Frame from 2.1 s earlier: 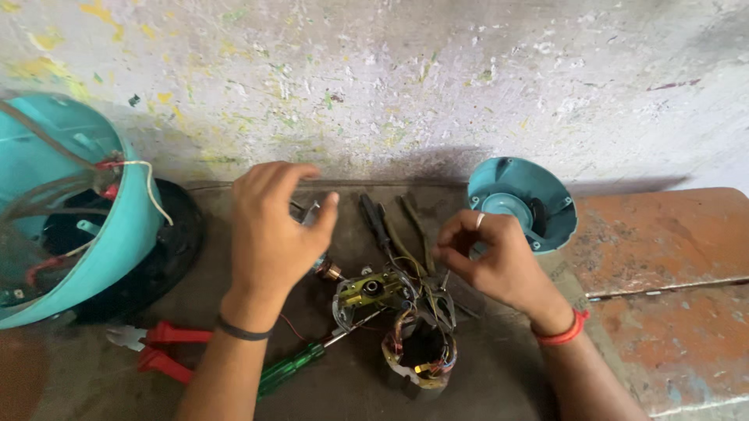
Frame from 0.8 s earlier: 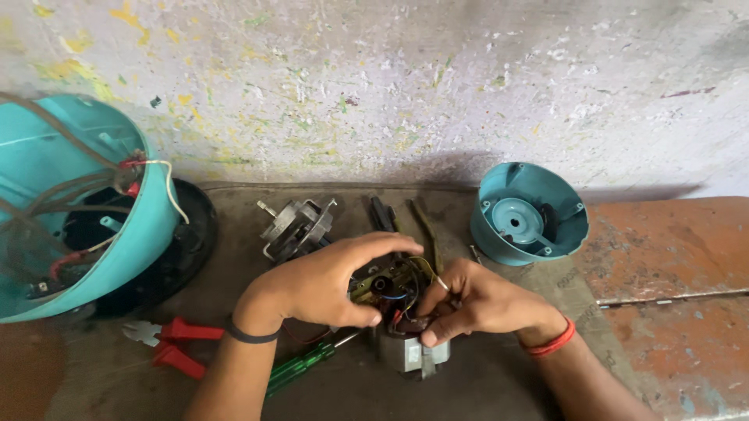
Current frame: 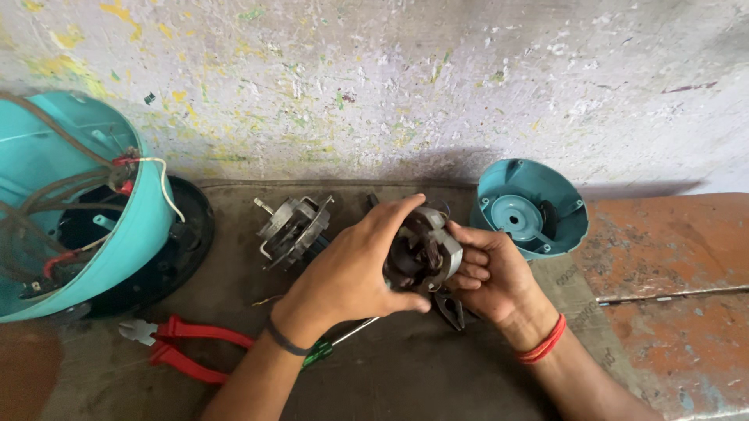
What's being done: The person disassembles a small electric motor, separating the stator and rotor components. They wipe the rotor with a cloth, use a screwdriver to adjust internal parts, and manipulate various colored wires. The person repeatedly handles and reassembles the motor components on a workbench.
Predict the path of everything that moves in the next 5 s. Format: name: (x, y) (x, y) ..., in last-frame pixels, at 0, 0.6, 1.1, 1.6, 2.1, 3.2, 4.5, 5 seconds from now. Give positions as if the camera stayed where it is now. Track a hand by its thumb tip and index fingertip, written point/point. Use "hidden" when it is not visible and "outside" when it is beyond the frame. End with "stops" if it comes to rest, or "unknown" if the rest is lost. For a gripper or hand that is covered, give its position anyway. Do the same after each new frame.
motor stator with coils and colored wires: (421, 249) (399, 221) (388, 208) (379, 203) (389, 213) (379, 210) (398, 220) (395, 220)
metal motor end bracket with yellowish plate: (394, 274) (401, 268) (401, 268) (404, 277) (431, 251) (425, 238) (445, 239) (442, 239)
left hand: (424, 308)/(420, 195) (416, 257)/(394, 181) (404, 239)/(369, 167) (389, 233)/(358, 161) (395, 241)/(382, 171) (379, 229)/(373, 167) (399, 252)/(394, 168) (399, 252)/(394, 170)
right hand: (458, 223)/(473, 238) (448, 238)/(440, 238) (430, 282)/(441, 265) (414, 256)/(417, 233) (450, 236)/(429, 215) (414, 252)/(429, 218) (451, 238)/(458, 204) (449, 239)/(457, 205)

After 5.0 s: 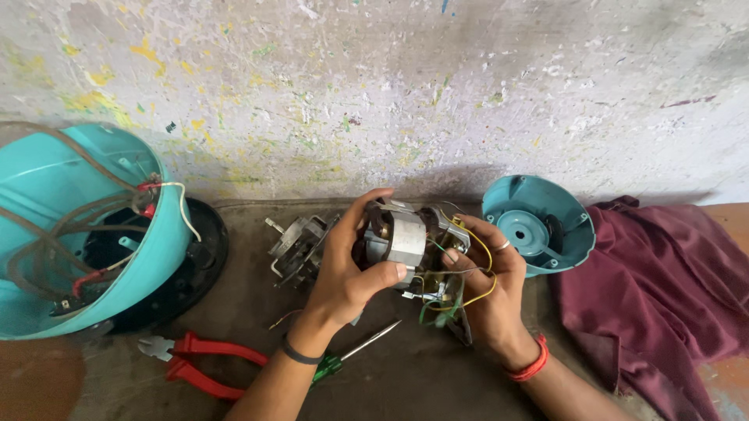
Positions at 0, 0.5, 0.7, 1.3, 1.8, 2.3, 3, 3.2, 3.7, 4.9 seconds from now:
motor stator with coils and colored wires: (396, 240) (396, 239) (395, 238) (396, 237) (398, 246) (395, 247) (392, 244) (394, 245) (394, 245) (374, 235)
left hand: (400, 270)/(394, 193) (397, 272)/(394, 194) (397, 271)/(394, 194) (398, 271)/(392, 193) (395, 293)/(401, 204) (395, 290)/(397, 209) (390, 277)/(394, 210) (394, 275)/(394, 207) (395, 271)/(394, 209) (383, 247)/(375, 196)
right hand: (450, 257)/(457, 224) (445, 259)/(456, 223) (447, 258)/(457, 222) (450, 257)/(460, 221) (448, 265)/(465, 222) (443, 266)/(463, 222) (446, 257)/(452, 216) (450, 253)/(453, 216) (448, 255)/(456, 215) (439, 312)/(454, 209)

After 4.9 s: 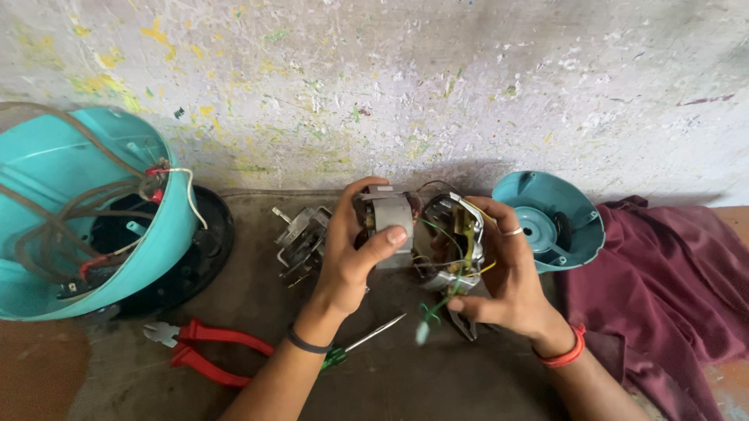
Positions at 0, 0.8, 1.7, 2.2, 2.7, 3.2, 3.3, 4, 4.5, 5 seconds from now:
motor stator with coils and colored wires: (387, 225) (399, 238) (410, 250) (408, 241) (371, 235) (379, 228) (384, 227) (398, 232) (399, 239) (392, 241)
metal motor end bracket with yellowish plate: (453, 242) (457, 252) (462, 267) (464, 266) (468, 258) (482, 233) (483, 232) (482, 235) (464, 250) (433, 296)
left hand: (397, 236)/(389, 185) (417, 273)/(409, 188) (415, 288)/(412, 201) (404, 272)/(415, 198) (351, 237)/(384, 182) (341, 200)/(388, 184) (347, 195)/(402, 189) (373, 196)/(422, 206) (390, 226)/(412, 204) (390, 229)/(399, 201)
right hand: (451, 304)/(468, 201) (465, 311)/(456, 207) (443, 341)/(463, 221) (439, 335)/(466, 224) (446, 330)/(478, 208) (486, 278)/(487, 197) (487, 273)/(489, 199) (467, 296)/(491, 186) (462, 319)/(483, 203) (456, 259)/(451, 213)

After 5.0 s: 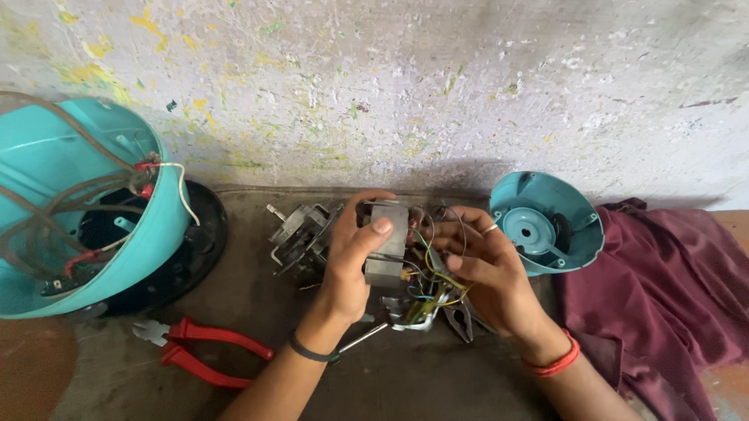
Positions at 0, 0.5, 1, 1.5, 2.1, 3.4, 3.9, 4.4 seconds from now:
motor stator with coils and colored wires: (387, 241) (401, 245) (413, 252) (418, 257) (403, 252) (388, 245) (396, 246) (378, 236)
metal motor end bracket with yellowish plate: (421, 298) (421, 298) (421, 298) (421, 298) (421, 298) (421, 298) (437, 317) (431, 312)
left hand: (385, 229)/(394, 201) (416, 244)/(407, 207) (432, 270)/(424, 218) (438, 281)/(432, 220) (405, 254)/(419, 212) (386, 221)/(401, 205) (398, 234)/(404, 210) (364, 214)/(387, 189)
right hand: (452, 260)/(448, 213) (472, 231)/(465, 223) (472, 275)/(462, 234) (482, 267)/(481, 235) (500, 249)/(519, 199) (454, 353)/(449, 327) (483, 286)/(476, 271) (515, 240)/(532, 218)

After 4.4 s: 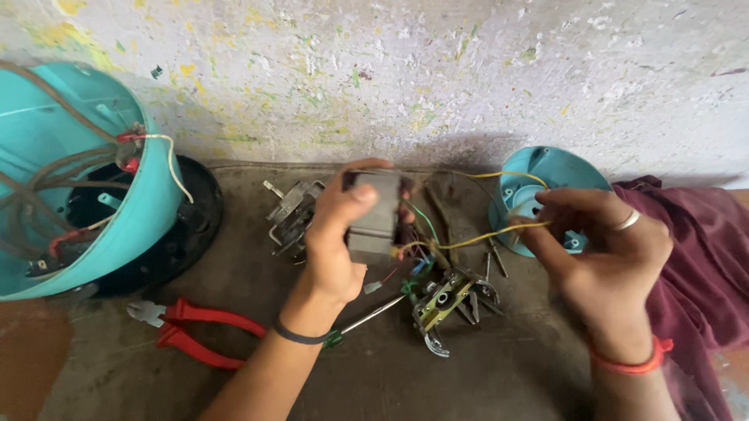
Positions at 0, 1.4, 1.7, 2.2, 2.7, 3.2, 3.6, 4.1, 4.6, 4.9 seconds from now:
motor stator with coils and colored wires: (377, 216) (365, 213) (382, 221) (358, 210) (324, 192) (331, 194) (334, 196) (360, 208) (362, 209) (373, 214)
metal motor end bracket with yellowish plate: (445, 304) (445, 304) (445, 304) (445, 304) (445, 304) (413, 288) (452, 252) (496, 223) (483, 259) (484, 259)
left hand: (362, 193)/(386, 165) (350, 216)/(364, 157) (392, 235)/(375, 166) (328, 191)/(361, 158) (284, 175)/(317, 141) (291, 174)/(323, 144) (302, 166)/(337, 147) (353, 175)/(367, 162) (358, 177)/(372, 171) (378, 184)/(384, 173)
right hand: (524, 220)/(543, 196) (475, 267)/(486, 250) (443, 264)/(456, 265) (434, 300)/(437, 273) (469, 265)/(468, 257) (415, 335)/(411, 231) (451, 307)/(462, 182) (474, 266)/(513, 168) (475, 309)/(470, 205) (474, 303)/(472, 206)

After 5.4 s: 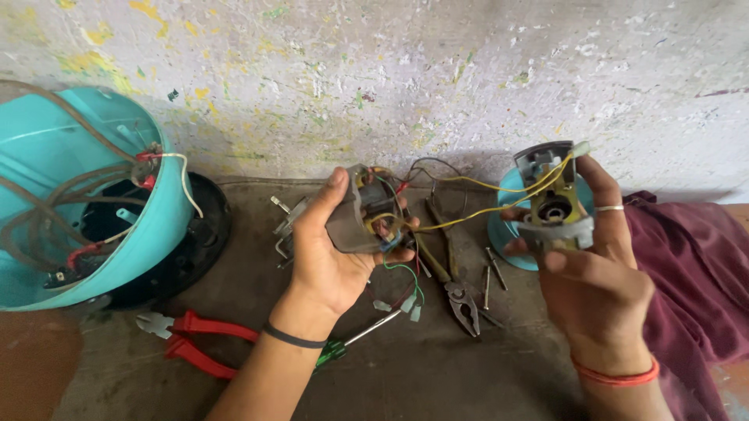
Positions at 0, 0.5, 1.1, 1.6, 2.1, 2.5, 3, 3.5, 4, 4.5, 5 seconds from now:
motor stator with coils and colored wires: (365, 210) (355, 209) (375, 222) (383, 234) (392, 239) (392, 238) (393, 240) (391, 245) (408, 235) (409, 233) (401, 237)
metal motor end bracket with yellowish plate: (554, 201) (497, 340) (473, 250) (461, 257) (452, 249) (455, 249) (458, 250) (459, 254) (462, 243) (460, 241) (469, 240)
left hand: (332, 173)/(381, 182) (316, 169)/(372, 175) (362, 190)/(396, 199) (388, 203)/(415, 216) (401, 216)/(407, 209) (398, 214)/(411, 215) (399, 219)/(412, 213) (393, 218)/(416, 202) (415, 230)/(420, 212) (420, 228)/(413, 209) (407, 276)/(414, 190)
right hand: (552, 266)/(576, 164) (571, 408)/(451, 285) (471, 307)/(477, 192) (458, 311)/(465, 208) (452, 301)/(463, 202) (453, 301)/(465, 200) (449, 300)/(467, 200) (443, 307)/(463, 211) (454, 296)/(475, 190) (447, 299)/(471, 192) (457, 302)/(474, 210)

